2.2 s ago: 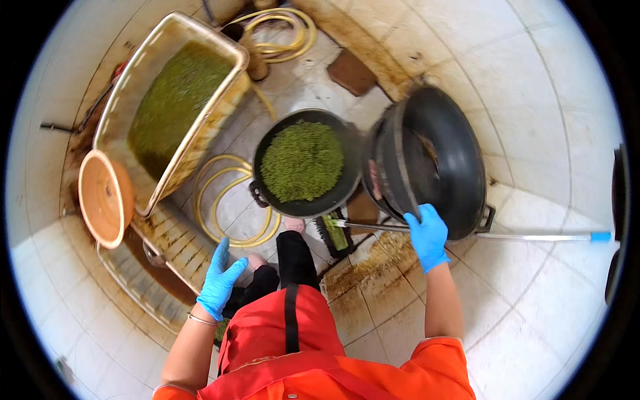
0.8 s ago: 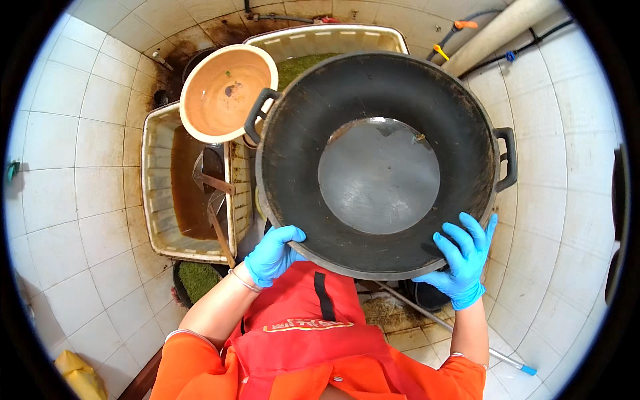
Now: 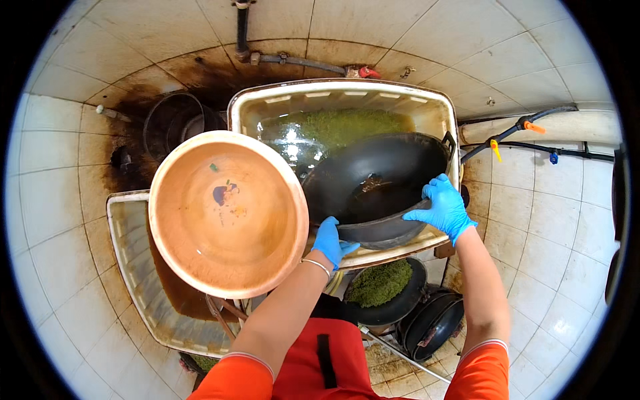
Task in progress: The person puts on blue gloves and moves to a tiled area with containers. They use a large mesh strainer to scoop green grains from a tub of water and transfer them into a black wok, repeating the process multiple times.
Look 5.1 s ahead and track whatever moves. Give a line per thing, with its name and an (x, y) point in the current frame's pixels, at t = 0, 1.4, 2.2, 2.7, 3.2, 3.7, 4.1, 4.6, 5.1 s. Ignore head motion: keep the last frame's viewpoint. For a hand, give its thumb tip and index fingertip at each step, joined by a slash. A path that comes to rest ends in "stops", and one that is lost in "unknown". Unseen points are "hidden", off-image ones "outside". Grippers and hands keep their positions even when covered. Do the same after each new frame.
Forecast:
black two-handled wok: (378, 190) (391, 188) (404, 203) (434, 213) (446, 210) (436, 178) (435, 169) (435, 181) (409, 206)
orange plastic basin: (228, 213) (228, 213) (228, 213) (228, 213) (228, 213) (221, 230) (217, 266) (175, 266) (143, 192)
left hand: (337, 218)/(345, 221) (345, 259)/(336, 239) (350, 256)/(336, 232) (366, 261)/(367, 252) (284, 272)/(304, 264) (260, 286)/(256, 275) (255, 323)/(249, 311) (218, 322)/(212, 310) (166, 272)/(162, 254)
right hand: (410, 219)/(429, 200) (439, 251)/(444, 232) (458, 243)/(459, 230) (463, 266)/(486, 241) (471, 147)/(485, 127) (467, 87)/(479, 101) (503, 110)/(494, 121) (495, 134)/(497, 153) (483, 228)/(493, 228)

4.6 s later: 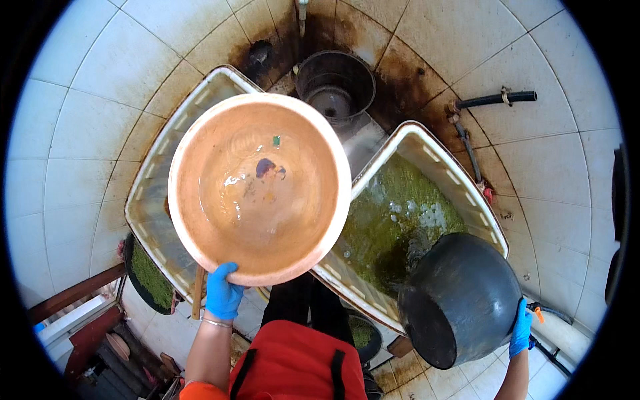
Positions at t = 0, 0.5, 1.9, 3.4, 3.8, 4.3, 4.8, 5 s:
black two-handled wok: (460, 300) (469, 300) hidden (349, 155) stops
orange plastic basin: (260, 189) (316, 108) (437, 280) (415, 344) (409, 321) (410, 324) (404, 335) (404, 335)
left hand: (233, 266)/(232, 248) (258, 189)/(258, 167) (269, 363)/(291, 278) (397, 324)/(414, 315) (396, 325)/(414, 318) (395, 329)/(415, 318) (387, 359)/(397, 346) (329, 321)/(329, 319)
right hand: (523, 300)/(513, 313) (489, 347)/(491, 352) (430, 399)/(433, 362) (391, 355)/(392, 354) (387, 332)/(387, 332) (387, 341)/(384, 338) (352, 347)/(350, 339) (332, 334)/(331, 325)

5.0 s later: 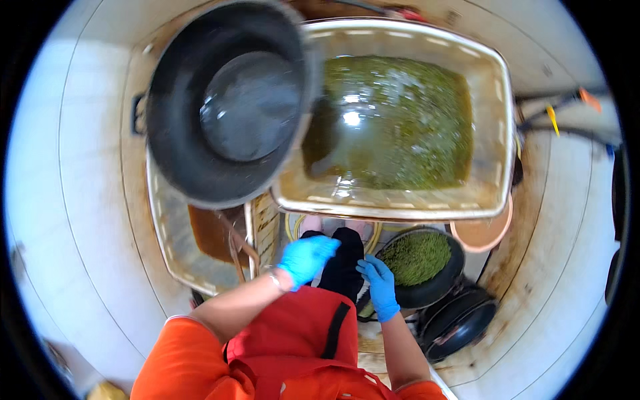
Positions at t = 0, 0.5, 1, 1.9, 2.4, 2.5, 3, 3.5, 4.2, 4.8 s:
large mesh strainer with dark wooden handle: hidden (199, 208) (190, 211) (189, 16) (436, 81) (427, 79) (407, 78) (375, 61) (447, 85) (422, 104)
left hand: (334, 251)/(335, 249) (259, 278)/(254, 275) (257, 282)/(242, 279) (187, 248)/(177, 232) (411, 207)/(407, 200) (422, 199)/(427, 210) (395, 172)/(415, 188) (378, 151)/(395, 163) (428, 152)/(438, 174) (390, 211)/(395, 241)
right hand: (369, 266)/(367, 257) (273, 253)/(268, 240) (242, 225)/(239, 206) (380, 218)/(387, 200) (445, 147)/(454, 143) (431, 151)/(442, 145) (406, 130)/(418, 127) (377, 106)/(390, 100) (448, 135)/(452, 136) (407, 166)/(422, 165)

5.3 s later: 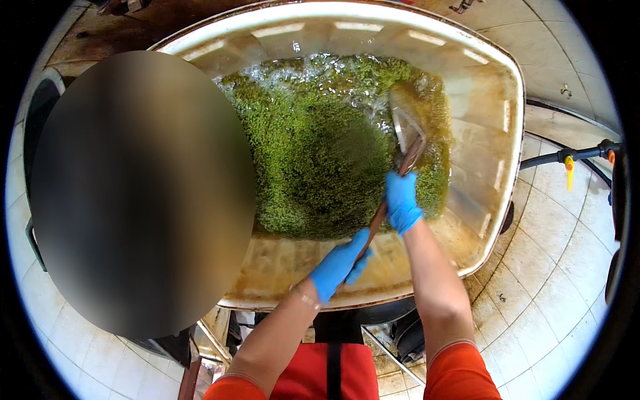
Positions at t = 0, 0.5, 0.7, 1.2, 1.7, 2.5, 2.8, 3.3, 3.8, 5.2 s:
black two-handled wok: (100, 210) (100, 210) (100, 210) (100, 210) (100, 210) (100, 210) (100, 210) (100, 210) (100, 210) (103, 225)
large mesh strainer with dark wooden handle: (407, 120) (338, 182) (443, 118) (385, 138) (383, 172) (402, 138) (381, 148) (370, 144) (386, 126) hidden
left hand: (364, 232)/(369, 257) (302, 345)/(315, 361) (383, 271)/(383, 299) (349, 249)/(359, 271) (342, 347)/(351, 363) (367, 242)/(362, 259) (368, 284)/(359, 294) (390, 237)/(390, 235) (384, 266)/(378, 259) (169, 326)/(164, 304)
right hand: (387, 176)/(395, 176) (322, 270)/(338, 262) (416, 201)/(426, 197) (370, 187)/(384, 186) (363, 268)/(378, 260) (377, 196)/(381, 193) (372, 226)/(378, 223) (381, 185)/(383, 184) (368, 187)/(368, 186) outside

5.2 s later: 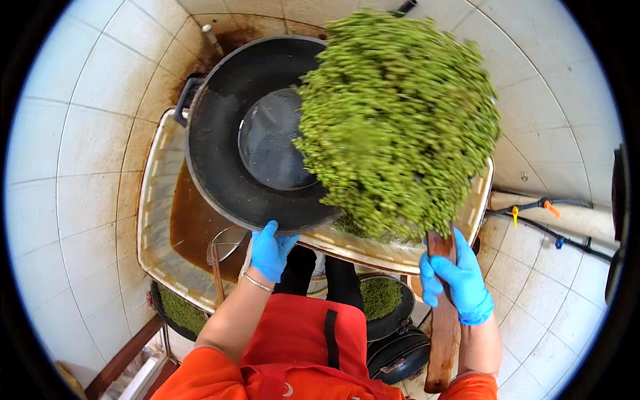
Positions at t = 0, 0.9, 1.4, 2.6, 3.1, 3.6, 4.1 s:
black two-handled wok: (280, 135) (294, 138) (294, 138) (294, 138) (294, 138) (294, 138) (287, 138)
large mesh strainer with dark wooden handle: (400, 125) (455, 195) (439, 191) (420, 197) (412, 181) (423, 193) (455, 137)
left hand: (275, 222)/(273, 210) (379, 258)/(376, 256) (409, 233)/(406, 245) (409, 234)/(412, 236) (400, 253)/(397, 251) (398, 292)/(396, 283) (271, 222)/(266, 223)
right hand: (434, 260)/(438, 223) (453, 235)/(459, 231) (414, 222)/(417, 221) (406, 223)/(409, 223) (393, 217)/(393, 215) (413, 248)/(407, 240) (462, 274)/(458, 250)

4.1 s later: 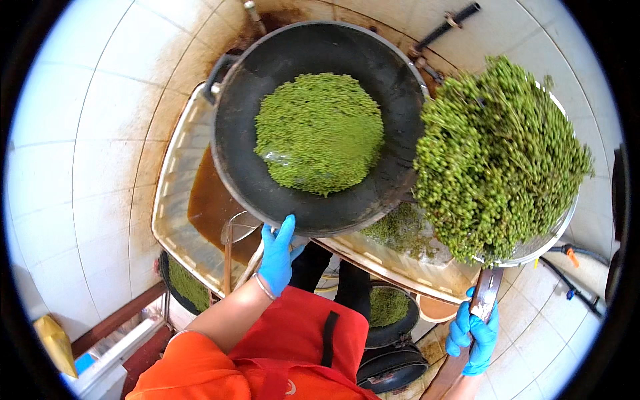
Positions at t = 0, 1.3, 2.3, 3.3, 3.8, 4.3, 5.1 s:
black two-handled wok: (320, 130) (298, 125) (280, 131) (322, 129) stops
large mesh strainer with dark wooden handle: (500, 165) (459, 214) (438, 197) (494, 226) (455, 120) (395, 88) (484, 134)
clear plastic scrap: (280, 158) (280, 158) (280, 158) (280, 158) (286, 162) (255, 142) (284, 95)
left hand: (288, 217)/(283, 216) (238, 186)/(228, 168) (234, 191)/(227, 174) (276, 185)/(268, 179) (276, 153)/(266, 152) (252, 148)/(248, 136) (266, 118)/(259, 107)
right hand: (473, 316)/(475, 288) (434, 246)/(436, 244) (425, 232)/(426, 233) (462, 311)/(461, 299) (473, 292)/(474, 264) (471, 217)/(484, 190) (471, 259)/(483, 244)

